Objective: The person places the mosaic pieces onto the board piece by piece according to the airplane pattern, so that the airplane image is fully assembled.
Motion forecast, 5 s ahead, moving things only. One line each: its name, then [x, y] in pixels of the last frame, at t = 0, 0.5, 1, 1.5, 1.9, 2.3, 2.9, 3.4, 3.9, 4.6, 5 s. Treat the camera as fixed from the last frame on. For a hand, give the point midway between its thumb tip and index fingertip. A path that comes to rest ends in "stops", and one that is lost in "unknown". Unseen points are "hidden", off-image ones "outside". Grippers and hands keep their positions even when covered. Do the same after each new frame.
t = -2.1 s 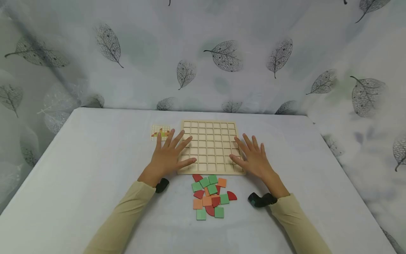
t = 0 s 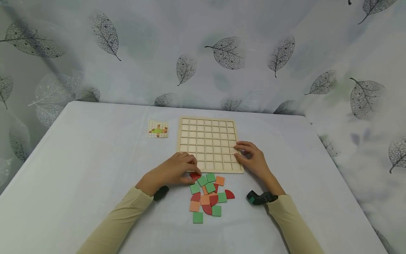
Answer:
red quarter-circle tile: [195, 176] [194, 177] [197, 175] [200, 172] [205, 165] [210, 163] [217, 156] [222, 149] [223, 142] [228, 137] [229, 137]
left hand: [199, 180] [198, 180] [200, 178] [204, 173] [209, 168] [213, 164] [220, 159] [226, 152] [227, 146] [232, 141] [232, 139]

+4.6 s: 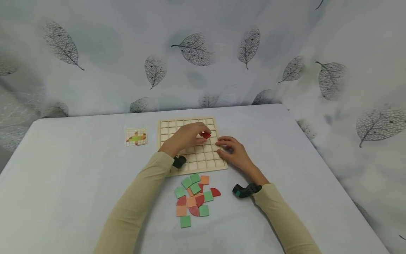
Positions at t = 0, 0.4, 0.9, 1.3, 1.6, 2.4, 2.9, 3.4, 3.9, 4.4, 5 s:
left hand: [210, 138] [211, 137] [210, 133] [213, 133] [215, 134] [214, 136] [210, 135] [207, 136] [206, 141] [208, 152] [208, 167]

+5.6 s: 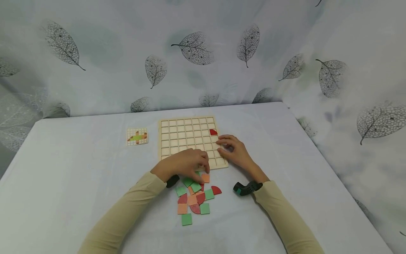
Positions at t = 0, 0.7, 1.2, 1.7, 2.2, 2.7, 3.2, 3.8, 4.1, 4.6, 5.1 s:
orange square tile: [206, 179] [207, 177] [208, 175] [209, 169] [210, 162] [210, 155] [211, 148] [211, 137] [212, 137] [214, 137] [215, 138]
left hand: [207, 179] [208, 179] [208, 177] [209, 170] [211, 163] [212, 157] [213, 150] [213, 139] stops

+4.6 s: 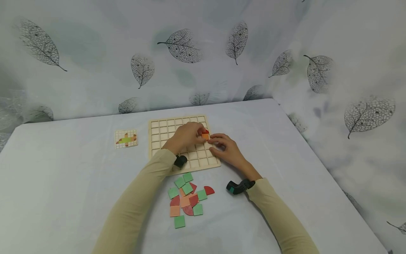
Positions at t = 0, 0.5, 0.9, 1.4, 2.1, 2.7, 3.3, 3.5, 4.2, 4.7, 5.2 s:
red quarter-circle tile: [209, 190] [209, 190] [209, 190] [209, 190] [209, 190] [209, 190] [209, 190] [210, 190] [208, 186] [208, 183] [207, 176]
left hand: [207, 137] [207, 138] [205, 139] [206, 142] [208, 151] [214, 166] [214, 184] [212, 191] [210, 189] [209, 186] [208, 178]

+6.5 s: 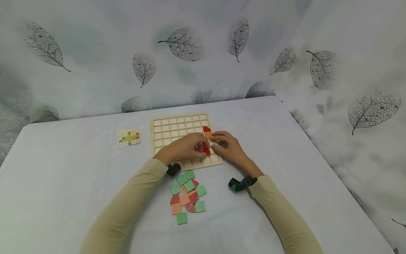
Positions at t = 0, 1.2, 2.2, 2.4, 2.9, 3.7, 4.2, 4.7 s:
red quarter-circle tile: [206, 151] [205, 144] [208, 141] stops
left hand: [209, 152] [207, 144] [212, 143] [212, 144] [211, 145] [206, 150] [203, 158] [198, 167]

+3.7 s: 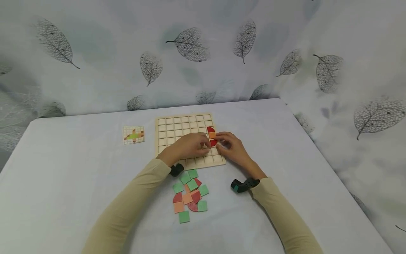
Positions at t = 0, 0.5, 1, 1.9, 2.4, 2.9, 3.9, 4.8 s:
orange square tile: [187, 189] [187, 189] [187, 189] [187, 189] [188, 188] [189, 186] [192, 181] [195, 167]
left hand: [210, 151] [207, 157] [202, 167] [189, 188] [191, 188] [192, 187] [191, 182] [195, 168]

